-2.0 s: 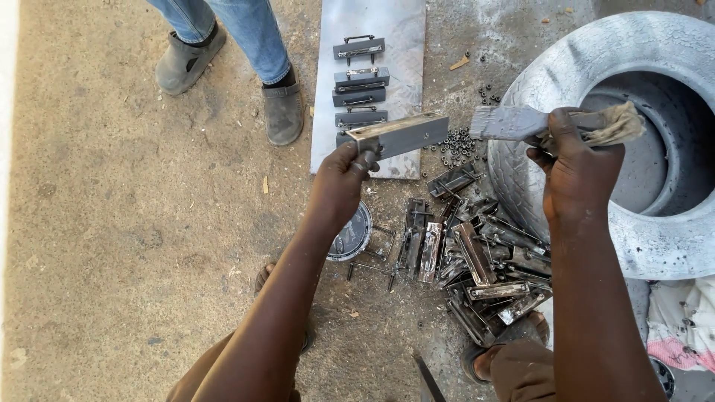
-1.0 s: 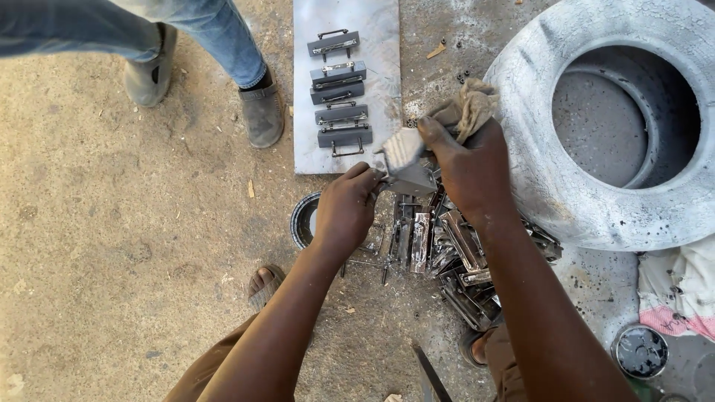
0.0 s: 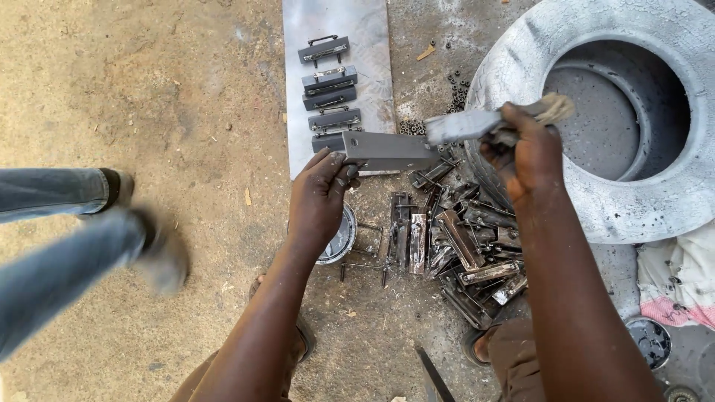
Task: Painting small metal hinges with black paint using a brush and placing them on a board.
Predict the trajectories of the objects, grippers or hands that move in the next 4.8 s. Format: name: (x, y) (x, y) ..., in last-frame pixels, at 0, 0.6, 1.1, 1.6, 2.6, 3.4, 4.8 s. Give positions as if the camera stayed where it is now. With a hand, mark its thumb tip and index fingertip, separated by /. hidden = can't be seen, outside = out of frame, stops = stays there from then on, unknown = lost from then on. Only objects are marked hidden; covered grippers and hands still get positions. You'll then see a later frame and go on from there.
gray metal angle bracket: (390, 151) (390, 156) (390, 158) (390, 167) (376, 152) (382, 201) (387, 170)
paintbrush with rag-wrapped handle: (495, 122) (488, 126) (453, 135) (430, 134) (494, 131) (396, 190) (424, 168)
left hand: (349, 163)/(354, 163) (357, 168)/(358, 166) (363, 168)/(369, 168) (349, 172)/(348, 170) (331, 165)/(341, 162) (369, 178)/(369, 202) (359, 191)/(358, 191)
right hand: (505, 108)/(509, 116) (494, 108)/(508, 110) (458, 114)/(464, 118) (435, 114)/(442, 116) (491, 115)/(502, 114) (415, 190)/(401, 184) (425, 161)/(435, 161)

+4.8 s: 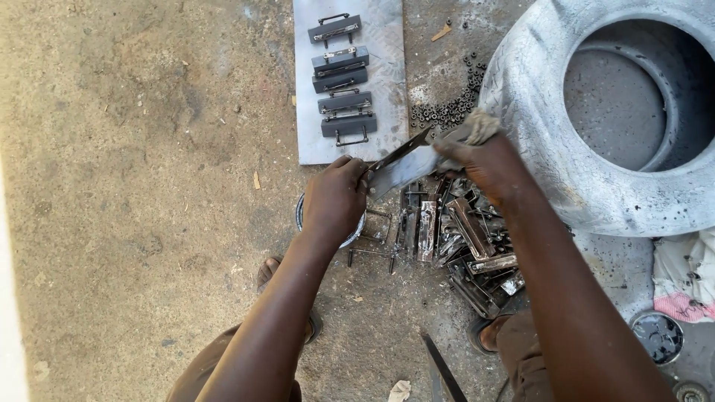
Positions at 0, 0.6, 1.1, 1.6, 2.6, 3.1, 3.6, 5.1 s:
gray metal angle bracket: (397, 155) (403, 165) (406, 166) (408, 162) (407, 162) (407, 171) (404, 167) (413, 169)
paintbrush with rag-wrapped handle: (436, 154) (474, 132) (491, 131) (508, 130) (498, 135) (458, 144) (447, 143) (507, 153)
left hand: (367, 177)/(366, 177) (370, 178)/(368, 176) (368, 173)/(366, 173) (372, 168)/(369, 171) (371, 167)/(372, 171) (372, 166)/(373, 162) (363, 162)/(370, 161) (366, 163)/(369, 166)
right hand: (436, 147)/(447, 147) (463, 130)/(473, 128) (488, 116)/(496, 124) (510, 113)/(520, 120) (499, 126)/(507, 129) (452, 145)/(455, 140) (443, 139)/(446, 139) (507, 165)/(494, 152)

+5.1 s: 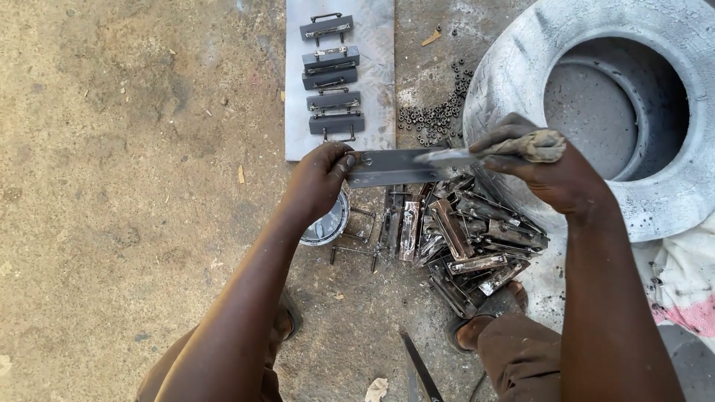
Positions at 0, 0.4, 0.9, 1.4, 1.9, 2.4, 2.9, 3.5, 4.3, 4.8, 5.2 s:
gray metal angle bracket: (397, 166) (400, 163) (395, 167) (388, 156) (386, 155) (391, 149) (392, 179) (398, 165) (363, 158) (360, 124) (359, 120)
paintbrush with rag-wrapped handle: (486, 153) (478, 124) (434, 139) (440, 129) (434, 133) (506, 120) (491, 118) (501, 128) (512, 123) (487, 123) (419, 137)
left hand: (350, 158)/(354, 161) (355, 157)/(362, 167) (356, 155)/(363, 156) (349, 150)/(357, 150) (346, 148)/(353, 145) (341, 146)/(348, 143) (363, 178)/(370, 173) (357, 166)/(362, 161) (322, 163)/(328, 171) (331, 160)/(329, 166) (349, 169)/(343, 175)
right hand: (485, 165)/(474, 151) (489, 128)/(487, 121) (429, 136)/(430, 131) (434, 125)/(435, 124) (429, 131)/(433, 127) (503, 116)/(505, 112) (495, 105)/(488, 107) (504, 114)/(499, 120) (510, 107)/(517, 112) (486, 112)/(483, 110) (422, 128)/(420, 118)

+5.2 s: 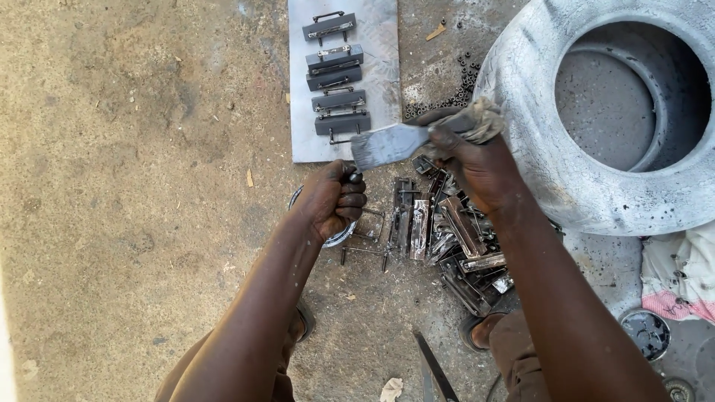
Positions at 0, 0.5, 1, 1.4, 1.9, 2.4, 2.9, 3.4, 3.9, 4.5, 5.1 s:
gray metal angle bracket: (365, 120) (364, 114) (343, 103) (337, 113) (372, 130) (396, 112) (381, 80) (386, 70) (384, 66) (410, 104) (449, 114)
paintbrush with rag-wrapped handle: (427, 135) (471, 161) (374, 256) (380, 247) (397, 243) (416, 239) (490, 172) (500, 161) (495, 139) (554, 125) (580, 112)
two-pronged metal U-bolt: (372, 224) (372, 224) (372, 224) (372, 224) (383, 228) (395, 232) (478, 112) (495, 106) (523, 59) (620, 97) outside
left hand: (357, 170)/(351, 176) (337, 155)/(333, 161) (321, 146)/(320, 153) (315, 153)/(319, 159) (342, 156)/(357, 166) (360, 159)/(358, 168) (367, 156)/(364, 162) (368, 145)/(366, 154) (367, 142)/(366, 150) (399, 161)/(393, 168) (433, 178)/(424, 196)
right hand: (430, 126)/(428, 116) (452, 156)/(467, 146) (377, 262)/(382, 257) (375, 251)/(380, 256) (375, 244)/(380, 248) (404, 223)/(409, 221) (478, 139)/(483, 131) (483, 119)/(480, 112) (498, 97)/(493, 73) (584, 80)/(584, 74) (708, 74)/(659, 79)

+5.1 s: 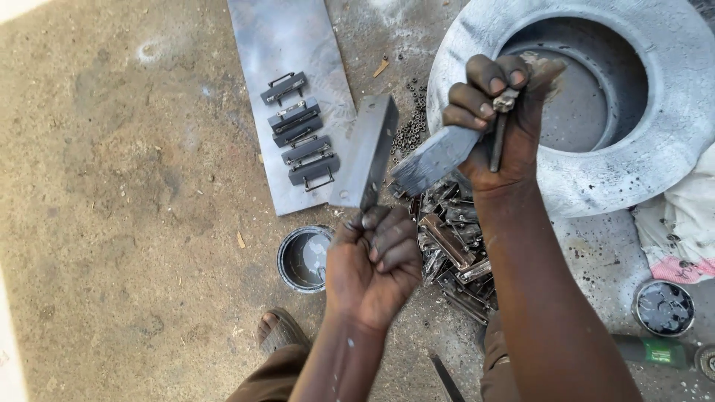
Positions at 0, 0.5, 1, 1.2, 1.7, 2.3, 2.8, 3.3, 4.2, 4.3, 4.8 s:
gray metal angle bracket: (368, 153) (425, 179) (371, 165) (321, 147) (303, 144) (306, 139) (310, 138) (312, 137) (330, 139) (331, 140) (355, 155)
paintbrush with rag-wrapped handle: (469, 128) (553, 118) (501, 138) (442, 158) (453, 177) (405, 194) (402, 192) (403, 191) (397, 201) (401, 200) (409, 202)
two-pronged metal U-bolt: (503, 117) (592, 103) (527, 105) (447, 150) (429, 147) (373, 147) (369, 151) (369, 150) (354, 150) (356, 150) (347, 150)
left hand: (373, 210)/(363, 230) (427, 247)/(418, 273) (366, 233)/(361, 242) (322, 208)/(320, 218) (306, 197)/(304, 207) (307, 194)/(307, 205) (311, 194)/(310, 206) (312, 195)/(310, 206) (329, 198)/(326, 209) (331, 196)/(326, 209) (340, 199)/(333, 213)
right hand: (553, 78)/(519, 89) (678, 57)/(630, 69) (470, 100)/(484, 107) (437, 170)/(446, 152) (418, 155)/(428, 161) (378, 151)/(383, 161) (373, 153)/(377, 164) (372, 153)/(375, 166) (366, 161)/(371, 153) (371, 169)/(374, 161) (379, 184)/(377, 168)

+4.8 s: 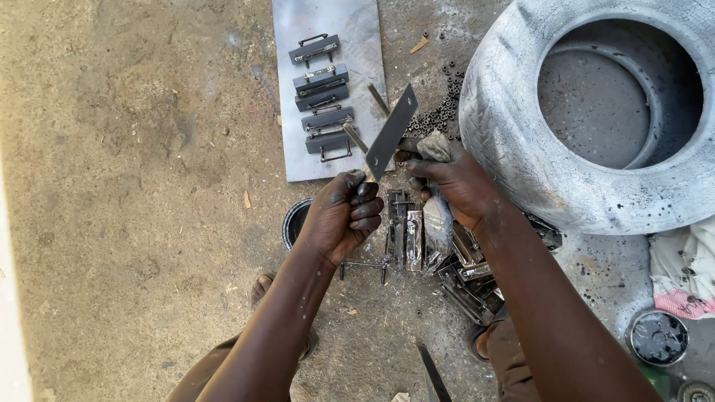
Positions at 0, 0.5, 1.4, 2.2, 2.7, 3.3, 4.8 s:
gray metal angle bracket: (390, 133) (385, 144) (384, 168) (378, 163) (360, 170) (336, 184) (230, 168)
paintbrush with rag-wrapped handle: (436, 192) (460, 139) (408, 188) (411, 227) (393, 238) (385, 241) (331, 220)
two-pronged metal U-bolt: (380, 126) (371, 134) (400, 174) (386, 175) (367, 180) (343, 189) hidden
left hand: (365, 178)/(356, 190) (363, 183)/(355, 195) (354, 190)/(349, 187) (380, 186)/(394, 211) (367, 181)/(366, 205) (364, 188)/(357, 217) (217, 165)/(209, 185)
right hand: (409, 168)/(408, 150) (439, 142)/(443, 132) (396, 201)/(403, 208) (392, 183)/(392, 188) (372, 198)/(371, 206) (349, 211)/(350, 216) (328, 217)/(333, 222)

